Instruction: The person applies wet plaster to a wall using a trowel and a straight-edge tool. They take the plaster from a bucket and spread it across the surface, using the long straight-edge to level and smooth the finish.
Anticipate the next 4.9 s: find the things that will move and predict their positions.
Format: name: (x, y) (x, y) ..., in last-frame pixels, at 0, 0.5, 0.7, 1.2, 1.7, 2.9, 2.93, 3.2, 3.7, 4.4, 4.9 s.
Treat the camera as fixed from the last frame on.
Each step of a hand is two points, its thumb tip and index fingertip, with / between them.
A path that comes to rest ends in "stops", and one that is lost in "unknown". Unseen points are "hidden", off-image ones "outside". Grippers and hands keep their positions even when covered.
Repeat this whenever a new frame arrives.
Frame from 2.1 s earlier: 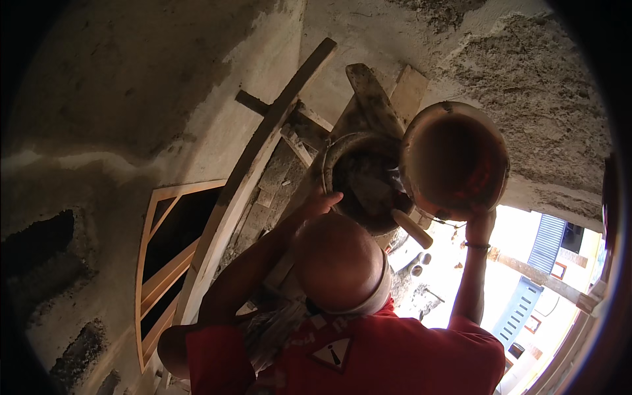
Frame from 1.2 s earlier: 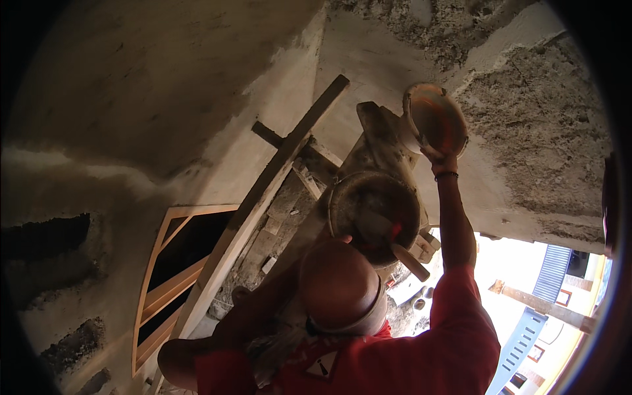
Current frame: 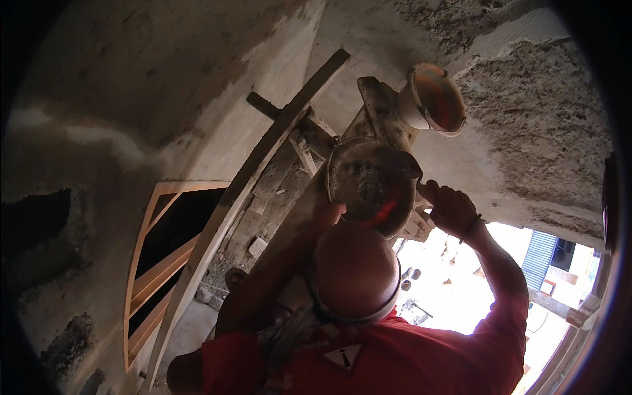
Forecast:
plaster-coated mixing bucket: (372, 188) (367, 186) (367, 185) (368, 183) (369, 181) (373, 174) (373, 171) (365, 164) (372, 169) (367, 183) (363, 183)
trowel with wooden handle: (413, 180) (388, 192) (381, 201) (377, 206) (383, 181) (388, 176) (390, 173) (389, 176) (386, 181) (381, 190) (392, 171)
left hand: (343, 209)/(337, 199) (339, 208)/(334, 189) (339, 208)/(334, 189) (338, 202)/(332, 177) (341, 197)/(335, 165) (342, 182)/(332, 160) (340, 180)/(329, 158) (344, 181)/(336, 160) (349, 179)/(339, 155) (332, 192)/(330, 168) (329, 192)/(328, 168)
right hand: (433, 210)/(424, 191) (404, 210)/(400, 202) (402, 225)/(395, 213) (399, 223)/(386, 212) (396, 191)/(388, 180) (411, 186)/(404, 183) (413, 187)/(405, 185) (410, 195)/(409, 192) (381, 183)/(380, 186) (397, 206)/(389, 191) (415, 193)/(401, 176)

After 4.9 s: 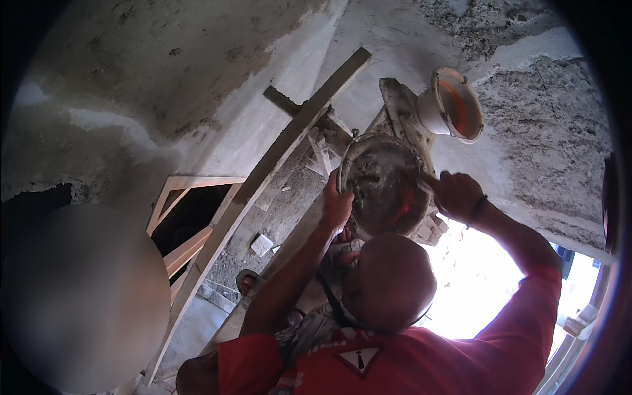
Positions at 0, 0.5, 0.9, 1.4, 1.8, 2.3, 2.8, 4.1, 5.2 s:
trowel with wooden handle: (417, 176) (400, 203) (401, 180) (397, 197) (413, 190) (399, 222) (394, 187) (390, 203) (389, 171)
left hand: (350, 194)/(349, 169) (351, 193)/(349, 168) (352, 191)/(351, 167) (351, 193)/(349, 166) (351, 192)/(348, 167) (351, 194)/(347, 165) (353, 193)/(351, 165) (352, 193)/(348, 165) (365, 216)/(349, 194)
right hand: (436, 198)/(423, 180) (416, 222)/(418, 218) (407, 185)/(405, 173) (411, 216)/(409, 214) (428, 209)/(419, 195) (417, 226)/(409, 221) (404, 201)/(397, 187) (413, 213)/(403, 205) (411, 193)/(398, 174)

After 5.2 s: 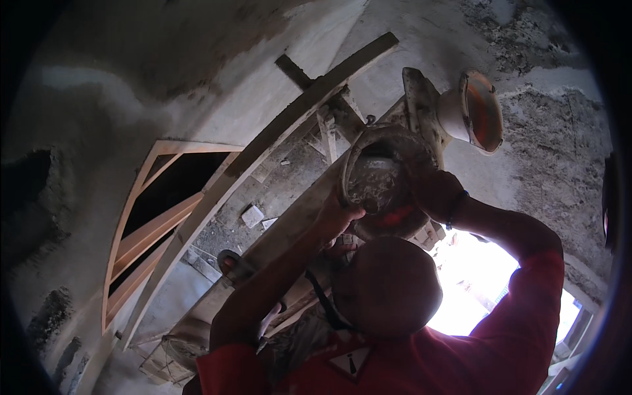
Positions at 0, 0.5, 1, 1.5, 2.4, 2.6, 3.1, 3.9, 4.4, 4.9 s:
plaster-coated mixing bucket: (389, 181) (391, 183) (390, 187) (396, 202) (362, 270) (357, 254) (234, 341) (147, 379) (185, 350) (213, 336)
trowel with wooden handle: (399, 166) (393, 204) (397, 214) (451, 202) hidden hidden outside (136, 377) outside (174, 390)
left hand: (365, 210)/(351, 183) (370, 215)/(353, 191) (358, 222)/(348, 206) (358, 245)/(350, 233) (294, 374)/(279, 355) (293, 355)/(282, 341) outside/(199, 379) outside/(186, 393) (235, 381)/(222, 374) (242, 361)/(239, 349)
right hand: (418, 195)/(408, 171) (416, 216)/(409, 215) (397, 226)/(396, 217) (457, 215)/(454, 209) outside/(408, 348) outside unknown

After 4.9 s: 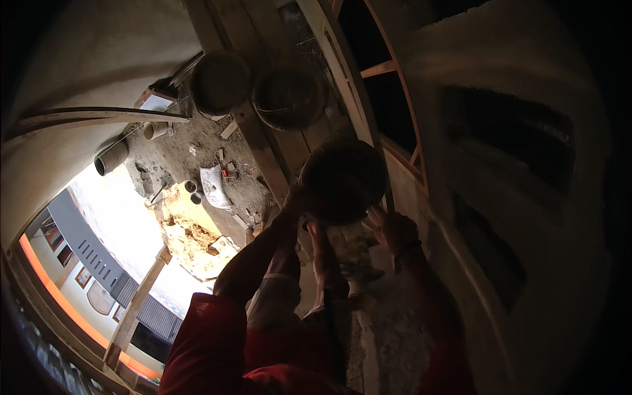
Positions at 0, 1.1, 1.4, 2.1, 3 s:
plaster-coated mixing bucket: (343, 182) (303, 175) (287, 178) (279, 183) (274, 168)
trowel with wooden handle: (369, 208) (315, 86) (301, 97) (302, 100) (306, 111)
left hand: (316, 191)/(316, 181) (285, 200)/(282, 191) (271, 202)/(270, 194) (264, 213)/(264, 205) (266, 201)/(266, 193)
right hand: (376, 230)/(374, 209) (321, 96)/(321, 84) (306, 106)/(308, 97) (306, 112)/(308, 100) (331, 135)/(330, 124)

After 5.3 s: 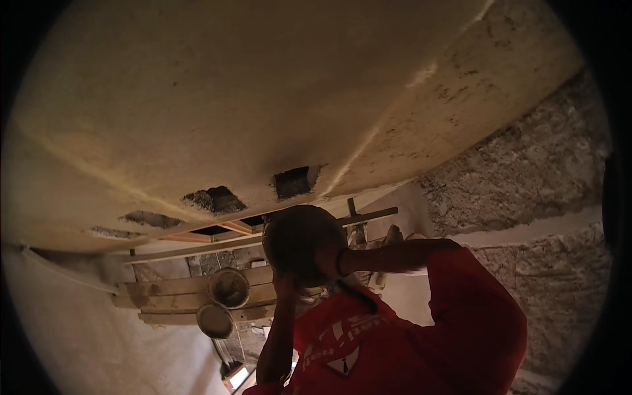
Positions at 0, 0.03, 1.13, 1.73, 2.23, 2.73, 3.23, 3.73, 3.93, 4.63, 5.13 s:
plaster-coated mixing bucket: (304, 245) (306, 245) (361, 229) (366, 226) (378, 228) (386, 235) (392, 243) (394, 245) (396, 245) (390, 243) (385, 240)
trowel with wooden handle: hidden hidden (385, 220) (383, 227) (384, 237) (399, 240) (410, 243) (388, 259) (412, 243) (411, 238) (396, 245)
left hand: (292, 273)/(286, 263) (294, 272)/(288, 261) (339, 249)/(334, 237) (343, 244)/(340, 229) (354, 244)/(351, 228) (361, 246)/(362, 233) (367, 252)/(368, 236) (369, 252)/(368, 239) (369, 252)/(369, 237) (364, 253)/(364, 240) (361, 251)/(361, 238)
right hand: (325, 266)/(326, 264) (326, 268)/(326, 267) (395, 233)/(390, 229) (394, 242)/(390, 237) (386, 263)/(383, 257) (402, 260)/(401, 256) (415, 256)/(414, 251) (400, 273)/(400, 267) (416, 257)/(414, 251) (412, 259)/(414, 255) (406, 262)/(403, 255)

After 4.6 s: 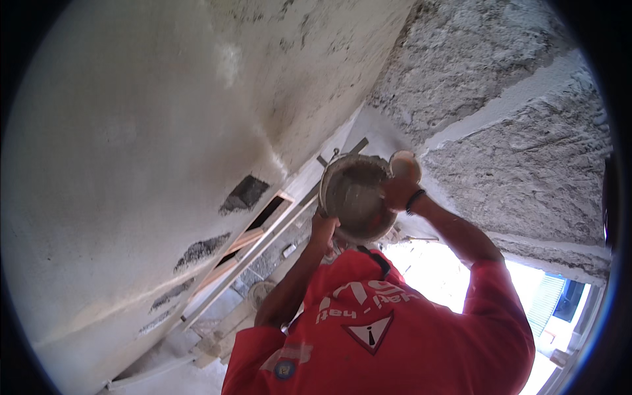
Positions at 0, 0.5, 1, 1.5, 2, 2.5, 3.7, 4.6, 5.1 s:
plaster-coated mixing bucket: (358, 198) (351, 199) (356, 197) (355, 197) (354, 201) (349, 208) (380, 168) (372, 159) (355, 175)
trowel with wooden handle: (374, 185) (358, 204) (350, 216) (366, 197) (375, 190) (349, 219) (399, 154) (392, 154) (368, 111)
left hand: (337, 222)/(333, 209) (333, 223)/(328, 209) (333, 222)/(328, 207) (333, 221)/(328, 207) (329, 223)/(326, 206) (325, 227)/(323, 213) (361, 184)/(357, 174) (360, 183)/(350, 171) (351, 202)/(339, 194)
right hand: (385, 204)/(386, 199) (377, 215)/(371, 208) (371, 229)/(368, 223) (378, 220)/(377, 216) (388, 210)/(388, 206) (367, 228)/(367, 229) (411, 163)/(409, 160) (415, 158)/(407, 147) (376, 116)/(370, 112)

